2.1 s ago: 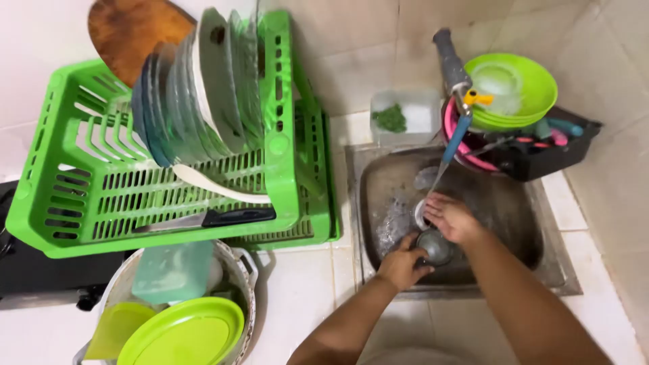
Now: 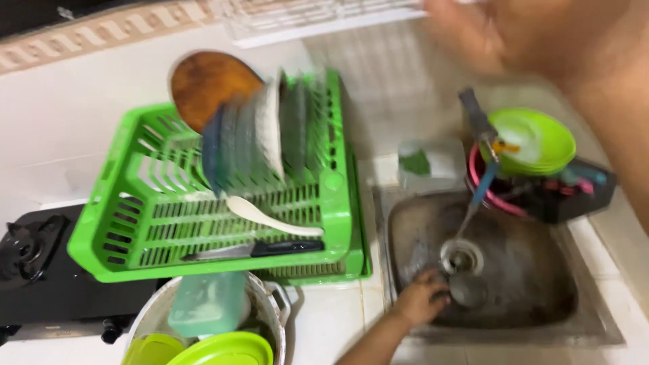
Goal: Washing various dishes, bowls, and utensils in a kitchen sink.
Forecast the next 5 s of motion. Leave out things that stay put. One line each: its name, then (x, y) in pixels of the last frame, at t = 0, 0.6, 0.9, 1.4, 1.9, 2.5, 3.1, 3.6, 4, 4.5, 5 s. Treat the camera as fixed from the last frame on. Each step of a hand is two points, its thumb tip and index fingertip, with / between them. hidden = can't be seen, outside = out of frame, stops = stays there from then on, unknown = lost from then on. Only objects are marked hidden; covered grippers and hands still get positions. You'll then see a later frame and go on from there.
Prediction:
small clear drinking glass: (467, 290) (470, 295) (472, 297) (504, 286) (453, 250) (454, 252) (449, 251) (459, 250) (458, 254) (452, 244) (455, 264)
left hand: (447, 302)/(447, 288) (455, 301)/(456, 284) (458, 321)/(464, 275) (503, 328)/(485, 275) (465, 291)/(465, 289) (441, 236)/(450, 244) (442, 231)/(443, 237) (462, 228)/(465, 228) (453, 236)/(461, 237) (446, 223)/(448, 232) (460, 263)/(469, 258)
right hand: (355, 76)/(400, 65) (464, 297)/(472, 294) (475, 323)/(459, 310) (514, 287)/(514, 284) (457, 250)/(460, 248) (460, 257)/(459, 251) (450, 259)/(436, 250) (459, 221)/(460, 227) (457, 245)/(451, 225) (455, 258)/(441, 246) (460, 258)/(457, 264)

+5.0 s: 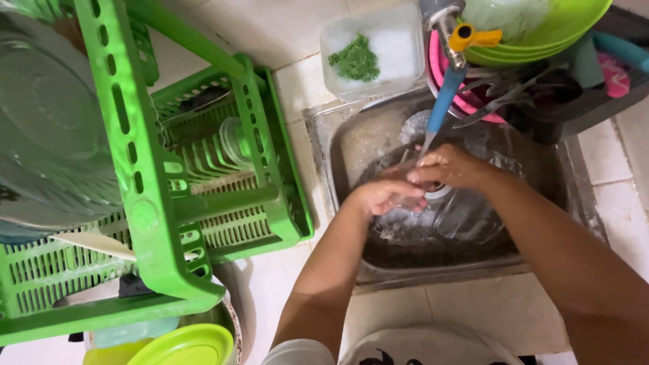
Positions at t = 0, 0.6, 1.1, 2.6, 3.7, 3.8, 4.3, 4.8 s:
small clear drinking glass: (408, 185) (405, 180) (406, 159) (414, 161) (398, 164) (403, 159) (408, 166) (397, 160)
left hand: (411, 187)/(426, 172) (420, 178)/(421, 155) (394, 134)/(398, 137) (405, 139)/(414, 127) (389, 142)/(389, 137) (387, 138)/(399, 138) (397, 148)/(403, 144) (414, 160)/(389, 143)
right hand: (414, 176)/(413, 180) (408, 155)/(411, 161) (408, 175)/(389, 157) (418, 148)/(439, 119) (403, 151)/(393, 151) (406, 179)/(395, 167) (412, 138)/(417, 148) (470, 208)/(468, 207)

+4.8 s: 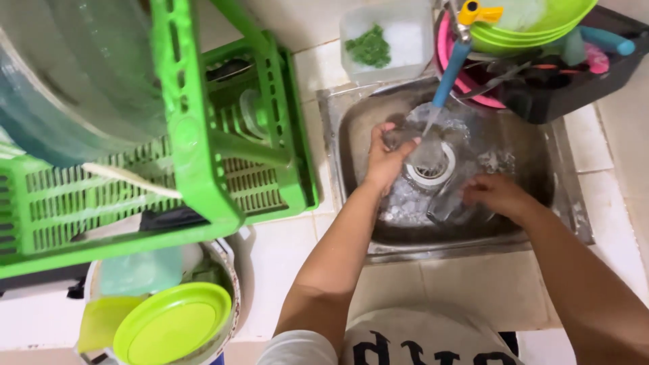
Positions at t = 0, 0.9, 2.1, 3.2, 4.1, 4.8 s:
small clear drinking glass: (400, 140) (361, 181) hidden (252, 156) stops
tall clear drinking glass: (451, 201) (406, 162) (420, 153) (410, 144) (403, 145) (400, 155)
left hand: (416, 140)/(393, 127) (378, 193)/(345, 156) (276, 167)/(263, 161) (393, 139)/(388, 129) (387, 126)/(399, 138) (385, 139)/(400, 156)
right hand: (463, 193)/(462, 194) (418, 157)/(423, 152) (463, 136)/(461, 143) (428, 129)/(422, 135) (405, 147)/(399, 130) (406, 176)/(398, 150)

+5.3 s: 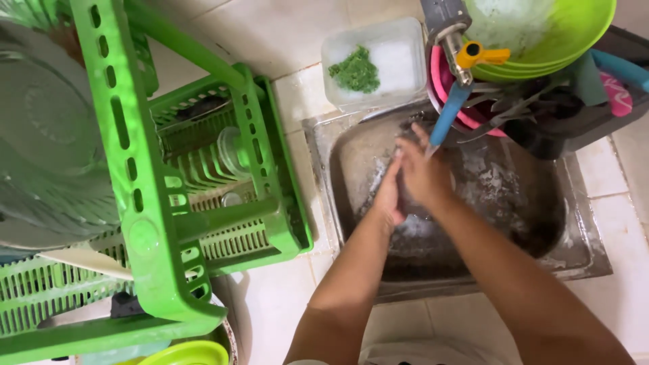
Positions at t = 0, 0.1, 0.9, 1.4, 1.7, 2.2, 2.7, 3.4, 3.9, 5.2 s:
tall clear drinking glass: (408, 177) (408, 180) (408, 196) (395, 172) (402, 169) (396, 174) (400, 180) (410, 173) (399, 179) (376, 201)
stack of lime green bowls: (542, 25) (542, 25) (542, 25) (542, 25) (542, 25) (542, 25) (542, 25) (542, 25) (542, 25) outside
left hand: (401, 154)/(426, 161) (385, 147)/(420, 147) (393, 159)/(417, 164) (374, 148)/(398, 160) (388, 150)/(396, 153) (376, 150)/(392, 157) (380, 167)/(402, 165) (393, 155)/(404, 155) (378, 158)/(412, 169) (389, 222)/(356, 182)
right hand: (403, 149)/(401, 140) (399, 183)/(392, 161) (409, 165)/(409, 152) (414, 200)/(410, 184) (412, 196)/(380, 184) (403, 192)/(377, 169) (411, 191)/(403, 184) (412, 178)/(404, 153) (406, 198)/(404, 179) (527, 15)/outside

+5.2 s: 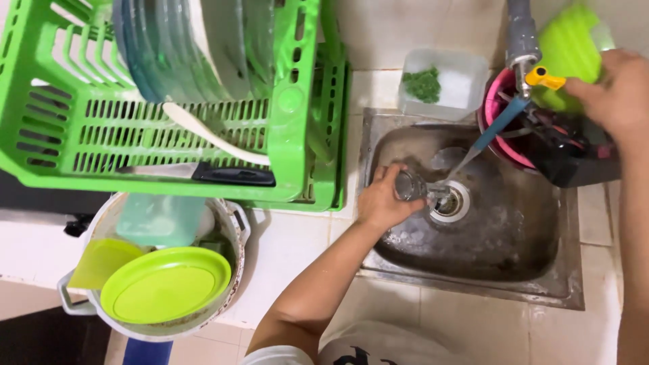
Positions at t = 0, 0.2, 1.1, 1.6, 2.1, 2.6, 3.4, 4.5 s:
tall clear drinking glass: (418, 188) (416, 193) (309, 227) hidden hidden hidden hidden hidden
stack of lime green bowls: (571, 56) (551, 92) (485, 210) (452, 218) (445, 207) (460, 196) (494, 222) (494, 222)
small clear plastic cup: hidden hidden (483, 215) (442, 225) (432, 193) (455, 166) (457, 165) (445, 178)
left hand: (425, 206)/(405, 169) (423, 210)/(401, 171) (324, 238)/(290, 206) (267, 182)/(240, 168) (279, 155)/(263, 145) (432, 205)/(413, 183) (438, 191)/(428, 180) (439, 157)/(446, 173)

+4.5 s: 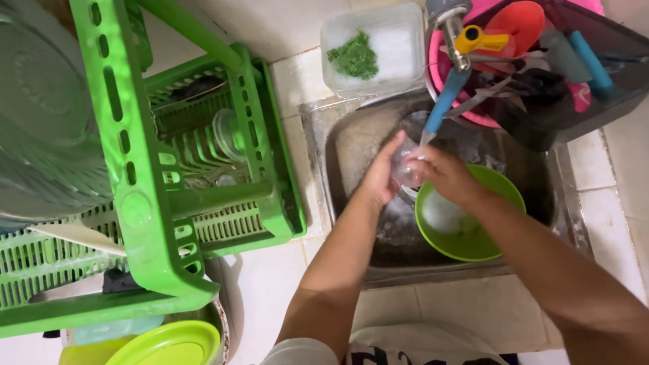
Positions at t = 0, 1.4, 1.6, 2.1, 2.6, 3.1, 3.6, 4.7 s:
small clear plastic cup: (409, 163) (413, 165) (419, 158) (421, 167) (411, 159) (418, 177) (382, 181) (385, 206)
left hand: (399, 134)/(413, 148) (396, 137)/(419, 148) (412, 136)/(415, 136) (413, 147)/(422, 147) (409, 134)/(412, 135) (414, 161)/(422, 146) (349, 155)/(382, 157) (396, 231)/(388, 222)
right hand: (413, 166)/(408, 164) (434, 186)/(410, 181) (425, 188)/(416, 173) (433, 145)/(425, 150) (410, 183)/(413, 162) (428, 174)/(420, 163) (390, 210)/(369, 177) (386, 194)/(397, 173)

